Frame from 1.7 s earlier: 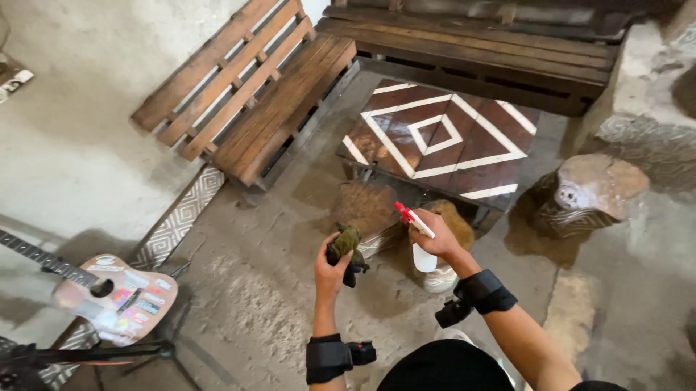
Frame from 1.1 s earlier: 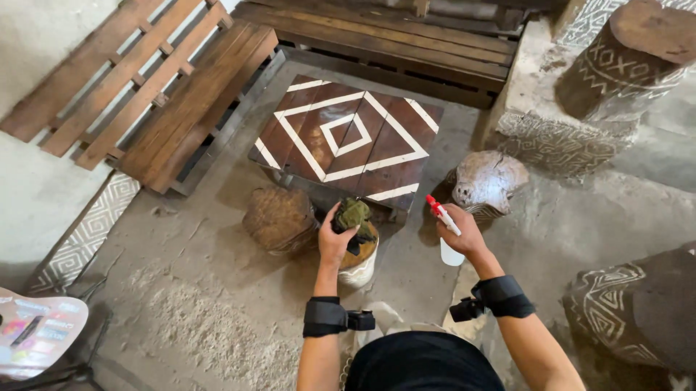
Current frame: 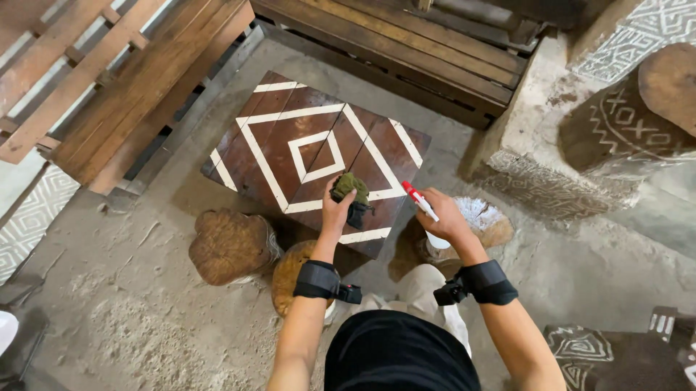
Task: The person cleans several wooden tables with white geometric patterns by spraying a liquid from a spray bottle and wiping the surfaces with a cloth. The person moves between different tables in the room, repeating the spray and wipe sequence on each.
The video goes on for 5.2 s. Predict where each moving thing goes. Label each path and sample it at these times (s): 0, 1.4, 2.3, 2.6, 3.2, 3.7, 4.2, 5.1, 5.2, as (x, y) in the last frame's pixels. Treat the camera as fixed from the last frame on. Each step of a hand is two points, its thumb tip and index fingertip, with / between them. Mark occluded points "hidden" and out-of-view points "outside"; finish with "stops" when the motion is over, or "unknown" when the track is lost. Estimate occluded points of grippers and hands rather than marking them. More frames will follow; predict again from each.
white spray bottle with red nozzle: (431, 216) (383, 117) (384, 106) (382, 107) (375, 113) (367, 145) (372, 126) (361, 129) (360, 128)
green and black cloth: (352, 197) (345, 125) (371, 124) (352, 130) (364, 128) (314, 158) (345, 146) (324, 155) (327, 154)
left hand: (353, 189)/(345, 176) (349, 128)/(339, 118) (377, 129)/(380, 116) (349, 135)/(358, 126) (366, 130)/(370, 121) (313, 168)/(313, 152) (347, 146)/(346, 136) (320, 160)/(323, 146) (325, 159)/(327, 145)
right hand: (420, 213)/(417, 198) (380, 119)/(379, 111) (381, 113)/(382, 100) (381, 113)/(380, 100) (372, 116)/(372, 107) (365, 147)/(362, 143) (371, 128)/(366, 125) (360, 131)/(353, 127) (359, 130)/(353, 126)

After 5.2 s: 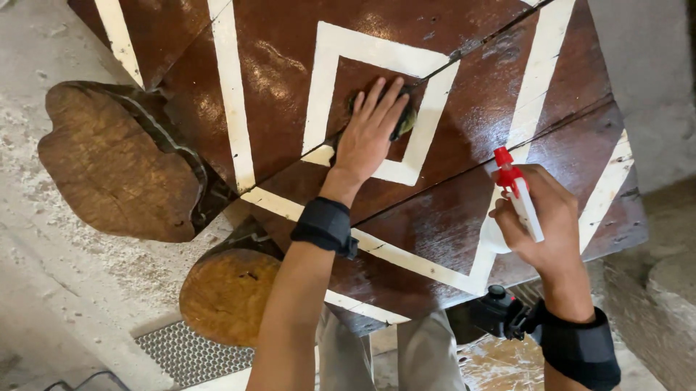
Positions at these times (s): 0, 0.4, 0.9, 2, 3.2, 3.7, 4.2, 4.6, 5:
white spray bottle with red nozzle: (513, 204) (432, 234) (383, 261) (349, 289) (406, 349) (512, 358) (572, 360) (572, 339) (649, 296)
green and black cloth: (389, 114) (387, 202) (290, 196) (260, 180) (333, 262) (390, 291) (426, 282) (452, 237) (488, 170)
left hand: (380, 120)/(404, 95) (387, 214)/(406, 195) (281, 208)/(298, 188) (253, 195)/(266, 171) (337, 266)/(334, 249) (401, 299)/(402, 281) (424, 295)/(441, 277) (444, 250)/(464, 225) (484, 188)/(502, 154)
right hand: (504, 207)/(500, 176) (423, 231)/(417, 204) (373, 256)/(373, 237) (344, 287)/(338, 266) (392, 353)/(395, 336) (508, 341)/(515, 344) (585, 354)/(583, 347) (575, 334)/(579, 325) (645, 288)/(675, 289)

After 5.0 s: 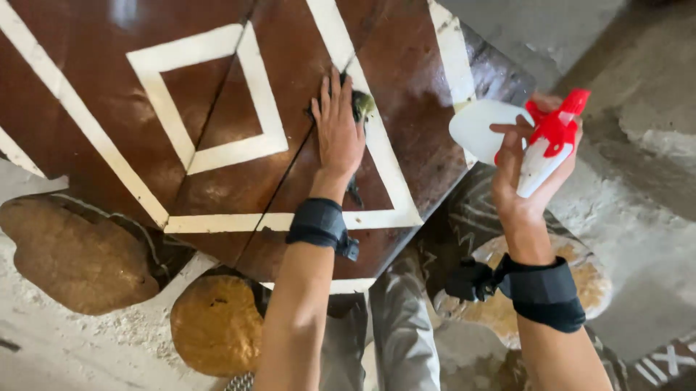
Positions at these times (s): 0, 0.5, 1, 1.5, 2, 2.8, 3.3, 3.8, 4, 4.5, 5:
white spray bottle with red nozzle: (520, 138) (589, 147) (597, 165) (571, 162) (547, 183) (514, 219) (467, 231) (477, 234) (488, 240) (496, 248) (450, 271)
green and black cloth: (352, 106) (411, 26) (515, 122) (441, 56) (369, 71) (457, 153) (350, 127) (323, 133) (348, 141) (429, 173) (407, 208)
left hand: (364, 125)/(352, 85) (417, 33)/outside (526, 141)/(544, 122) (427, 62)/(452, 35) (371, 92)/(370, 52) (441, 163)/(469, 145) (352, 142)/(351, 115) (337, 152)/(312, 122) (357, 163)/(340, 129) (429, 186)/(429, 162) (399, 224)/(418, 207)
right hand: (510, 131)/(539, 116) (580, 140)/(602, 119) (595, 153)/(614, 143) (568, 150)/(592, 137) (546, 171)/(568, 157) (513, 206)/(535, 189) (465, 219)/(485, 204) (475, 224)/(497, 208) (488, 229)/(511, 213) (496, 238)/(520, 224) (449, 260)/(467, 244)

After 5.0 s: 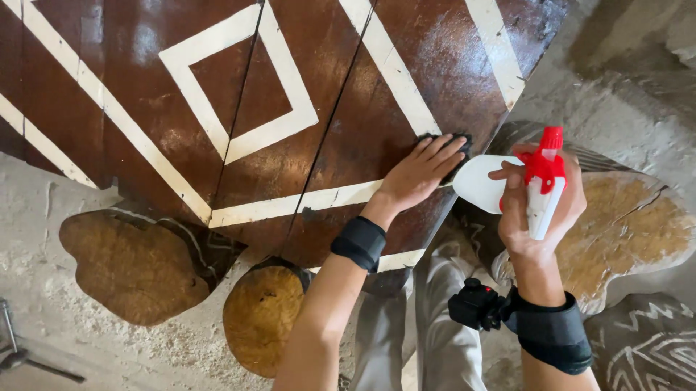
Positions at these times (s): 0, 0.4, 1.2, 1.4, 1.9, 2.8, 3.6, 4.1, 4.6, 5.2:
white spray bottle with red nozzle: (518, 184) (484, 197) (558, 225) (547, 233) (462, 264) (439, 303) (503, 313) (510, 337) outside outside
green and black cloth: (448, 155) (359, 140) (460, 166) (471, 188) (370, 202) (347, 245) (433, 239) (424, 248) (393, 375) outside
left hand: (443, 174)/(460, 152) (364, 158)/(357, 125) (451, 184)/(456, 159) (460, 202)/(471, 178) (361, 214)/(373, 193) (349, 260)/(341, 243) (432, 248)/(444, 228) (416, 261)/(432, 240) (389, 386)/(369, 360) outside
right hand: (517, 168)/(532, 153) (475, 185)/(498, 166) (544, 221)/(569, 202) (537, 225)/(558, 206) (454, 257)/(471, 241) (432, 297)/(442, 279) (495, 306)/(510, 289) (502, 329)/(521, 309) outside outside

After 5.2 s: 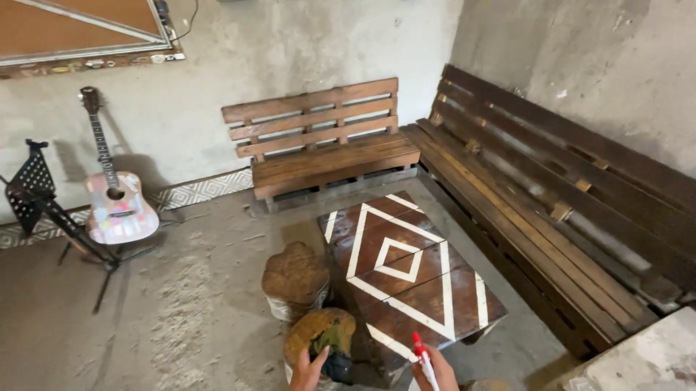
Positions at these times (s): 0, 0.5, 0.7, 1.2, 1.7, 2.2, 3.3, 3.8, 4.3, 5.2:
white spray bottle with red nozzle: (425, 368) outside outside outside outside outside hidden hidden hidden hidden
green and black cloth: (332, 353) outside outside outside outside outside hidden hidden hidden hidden
left hand: (326, 347)/(319, 332) (269, 386)/(272, 376) outside/(253, 369) outside outside outside unknown
right hand: (414, 363)/(420, 347) outside/(376, 373) outside/(347, 384) outside/(242, 381) outside outside unknown

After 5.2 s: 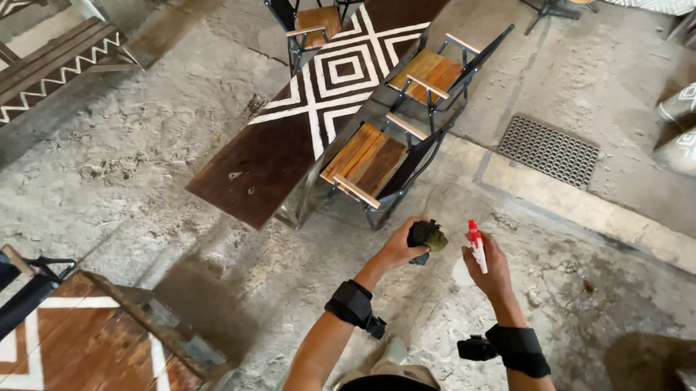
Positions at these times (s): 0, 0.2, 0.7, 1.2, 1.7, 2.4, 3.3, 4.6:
white spray bottle with red nozzle: (473, 253) (453, 289) (457, 365) outside outside outside outside outside
green and black cloth: (426, 239) (399, 279) (394, 338) outside outside outside outside outside
left hand: (431, 252)/(429, 224) (400, 290)/(404, 259) (397, 355)/(401, 320) outside outside outside outside outside
right hand: (467, 251)/(472, 236) (446, 281)/(452, 265) (451, 359)/(459, 341) outside outside outside outside outside

